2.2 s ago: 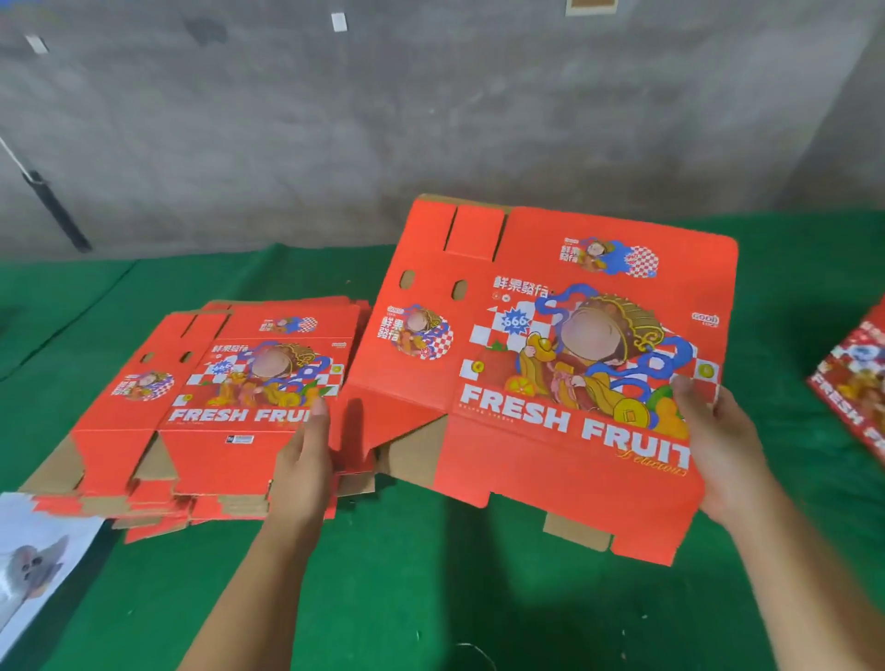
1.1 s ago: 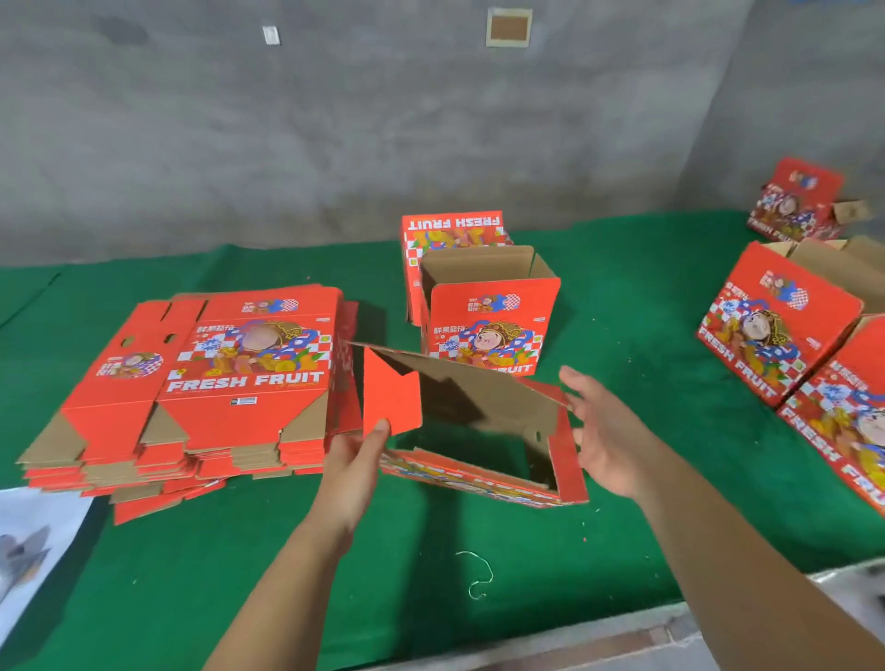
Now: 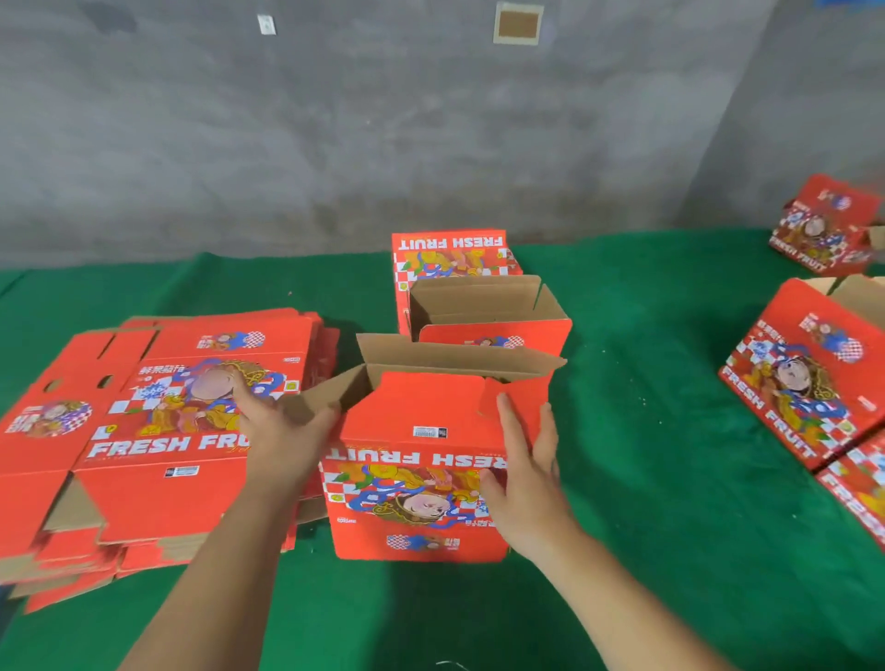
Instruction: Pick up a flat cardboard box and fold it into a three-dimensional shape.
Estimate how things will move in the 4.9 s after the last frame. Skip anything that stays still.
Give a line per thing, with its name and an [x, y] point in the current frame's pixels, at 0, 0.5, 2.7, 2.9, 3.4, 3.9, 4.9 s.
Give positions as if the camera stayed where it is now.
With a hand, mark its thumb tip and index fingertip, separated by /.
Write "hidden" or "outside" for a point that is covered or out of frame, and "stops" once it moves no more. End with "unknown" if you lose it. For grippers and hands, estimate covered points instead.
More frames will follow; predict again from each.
red fresh fruit cardboard box: [429, 454] [466, 452] [480, 485] [473, 470] [465, 466] [456, 470] [461, 492]
left hand: [334, 406]/[241, 373] [389, 435]/[316, 375] [382, 449]/[335, 416] [361, 445]/[333, 420] [356, 469]/[337, 399] [414, 423]/[411, 378] [430, 447]/[394, 402]
right hand: [488, 470]/[504, 395] [379, 502]/[416, 382] [553, 423]/[541, 382] [582, 415]/[631, 386] [469, 459]/[485, 387] [468, 459]/[477, 402] [500, 445]/[536, 406]

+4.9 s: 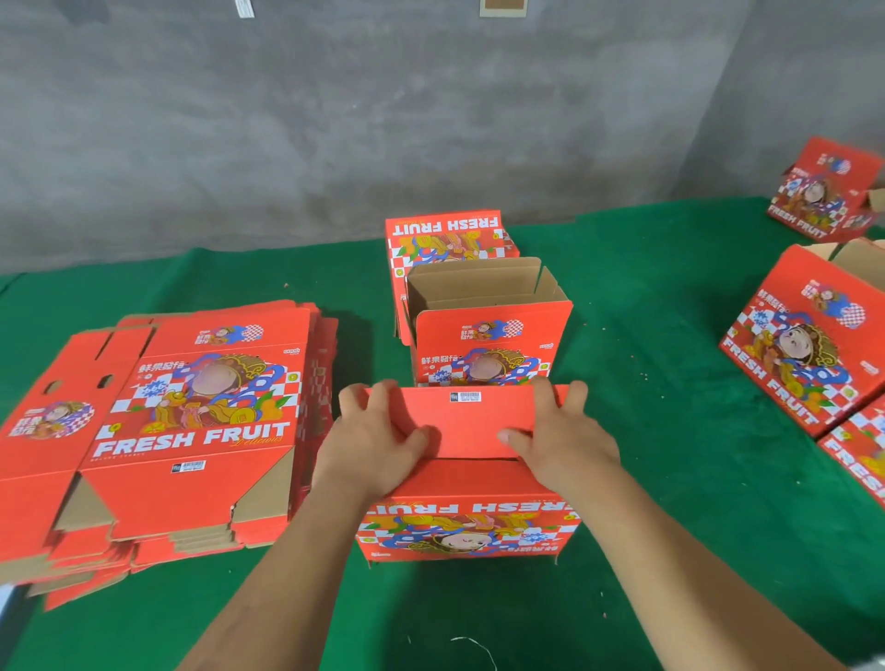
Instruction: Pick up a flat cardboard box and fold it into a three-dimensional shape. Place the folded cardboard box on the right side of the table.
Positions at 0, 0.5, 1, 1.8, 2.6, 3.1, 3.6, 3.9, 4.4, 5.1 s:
red fresh fruit cardboard box: [467, 473] [505, 443] [520, 421] [596, 302] [570, 312] stops
red fresh fruit cardboard box: [159, 422] [159, 422] [159, 422] [159, 422] [159, 422] [134, 406] [101, 398] [175, 420] [282, 335] [491, 331]
left hand: [435, 431]/[396, 388] [390, 408]/[394, 393] [445, 473]/[428, 453] [623, 400]/[626, 339] [453, 419]/[452, 397] [296, 445]/[285, 414] [245, 436]/[240, 404] [332, 473]/[327, 422] [221, 405]/[197, 372] [328, 364]/[335, 352]
right hand: [505, 425]/[539, 385] [608, 414]/[565, 434] [590, 476]/[595, 436] [602, 355]/[629, 320] [455, 440]/[445, 437] [319, 456]/[308, 445] [318, 446]/[317, 439] [328, 426]/[311, 434] [417, 356]/[409, 350] [667, 377]/[650, 367]

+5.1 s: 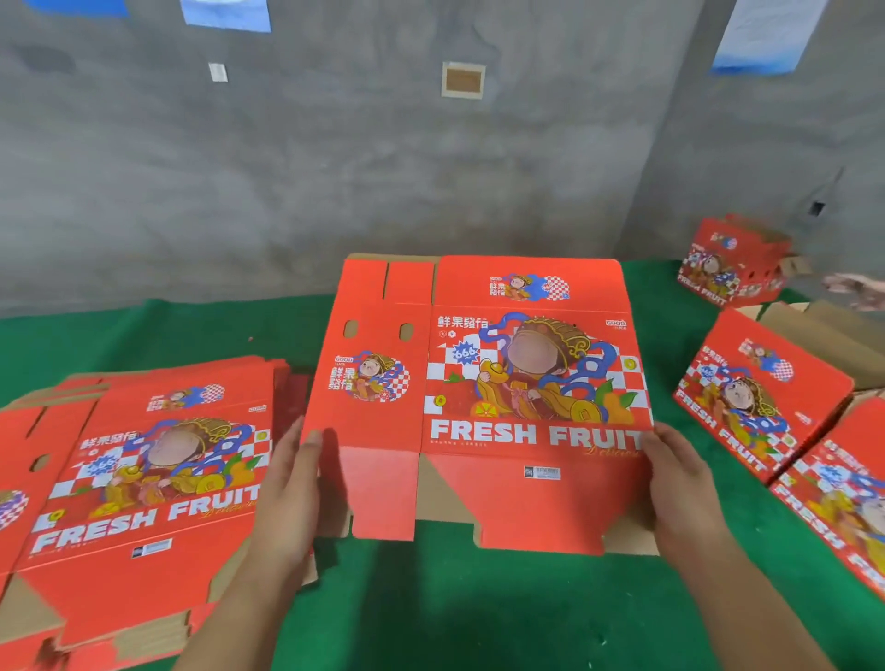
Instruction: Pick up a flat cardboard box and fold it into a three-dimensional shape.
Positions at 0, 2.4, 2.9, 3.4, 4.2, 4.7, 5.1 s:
red fresh fruit cardboard box: [477, 394] [569, 455] [596, 441] [579, 409] [580, 486] [573, 502] [558, 481]
right hand: [642, 436]/[626, 428] [620, 434]/[579, 449] [602, 401]/[557, 426] [636, 396]/[612, 356] [621, 456]/[612, 407] [613, 437]/[618, 393] [612, 429]/[666, 381]

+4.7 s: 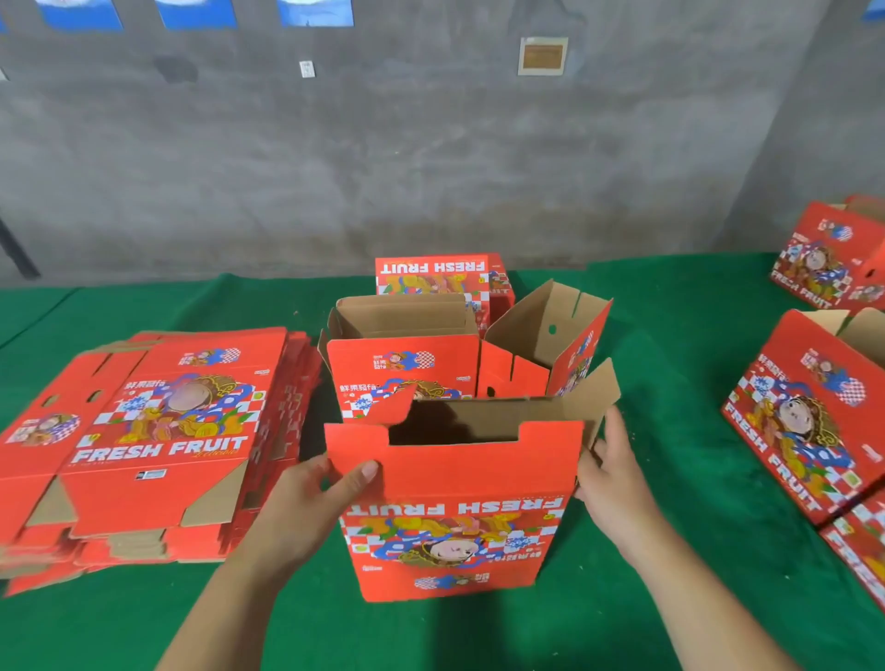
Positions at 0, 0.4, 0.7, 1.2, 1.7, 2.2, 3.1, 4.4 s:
red fresh fruit cardboard box: [456, 491] [458, 479] [451, 478] [443, 478] [445, 479] [435, 480] [465, 513] [436, 282]
left hand: [374, 462]/[371, 480] [344, 418]/[366, 436] [379, 434]/[350, 445] [331, 455]/[324, 411] [380, 427]/[394, 392] [409, 422]/[400, 366] [359, 396]/[382, 408] [406, 332]/[405, 328]
right hand: [563, 437]/[574, 390] [559, 428]/[630, 383] [555, 449]/[589, 391] [459, 448]/[483, 378] [464, 454]/[465, 424] [503, 479]/[514, 413] [511, 417]/[534, 401] [485, 302]/[488, 286]

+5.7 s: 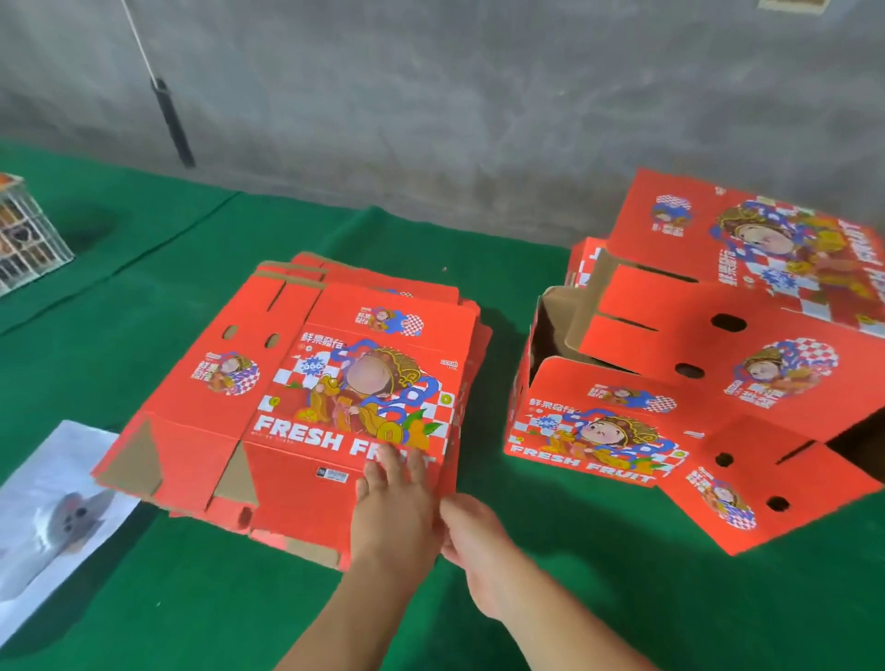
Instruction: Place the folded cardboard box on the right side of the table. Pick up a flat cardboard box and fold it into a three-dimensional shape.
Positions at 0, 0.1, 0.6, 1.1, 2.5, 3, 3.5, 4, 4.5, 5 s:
red fresh fruit cardboard box: [311, 401] [306, 406] [410, 399] [648, 457] outside outside outside outside outside outside
left hand: [427, 509]/[408, 447] [433, 511]/[430, 466] [421, 481]/[429, 448] [413, 426]/[396, 392] [589, 534]/[600, 501] unknown
right hand: [432, 501]/[413, 508] [436, 481]/[417, 489] [540, 433]/[526, 419] [805, 525]/[773, 491] outside/[882, 624] unknown

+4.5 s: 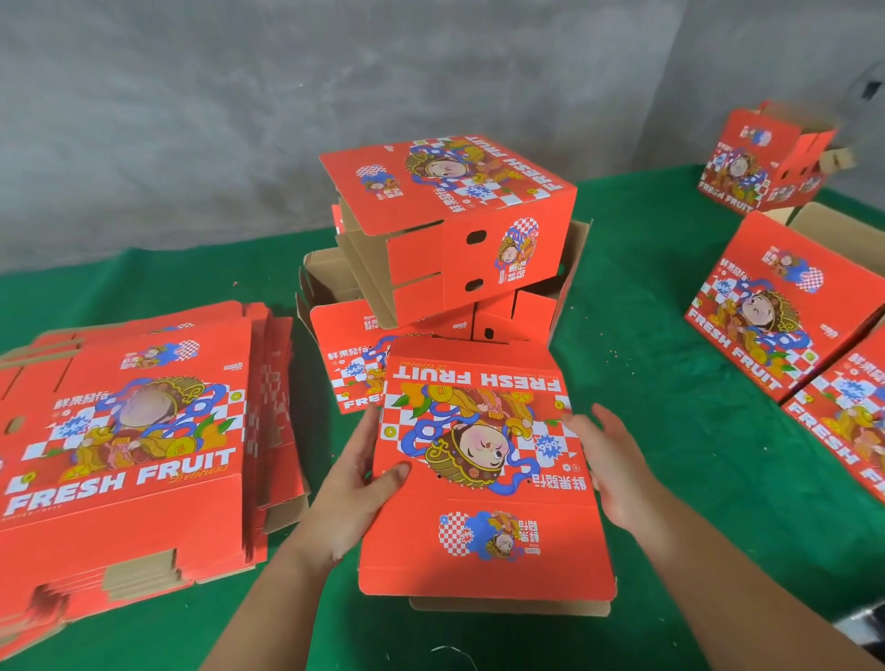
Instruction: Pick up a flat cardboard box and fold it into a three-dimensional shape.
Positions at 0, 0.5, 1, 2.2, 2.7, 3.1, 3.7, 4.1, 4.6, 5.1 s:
red fresh fruit cardboard box: [484, 473] [488, 468] [471, 486] [439, 457] [457, 424] [425, 428] [434, 435] [437, 426] [461, 446] [451, 445]
left hand: [409, 465]/[384, 403] [408, 474]/[378, 411] [388, 460]/[326, 416] [356, 492]/[308, 483] [391, 484]/[368, 442] [352, 441]/[305, 383] [332, 443]/[351, 449] [321, 412]/[352, 405] [338, 439]/[313, 382] [345, 445]/[357, 387]
right hand: [560, 414]/[588, 405] [593, 429]/[630, 392] [542, 461]/[590, 402] [558, 486]/[586, 443] [549, 486]/[562, 435] [551, 433]/[589, 378] [527, 413]/[509, 397] [545, 404]/[526, 387] [569, 435]/[567, 448] [547, 436]/[515, 364]

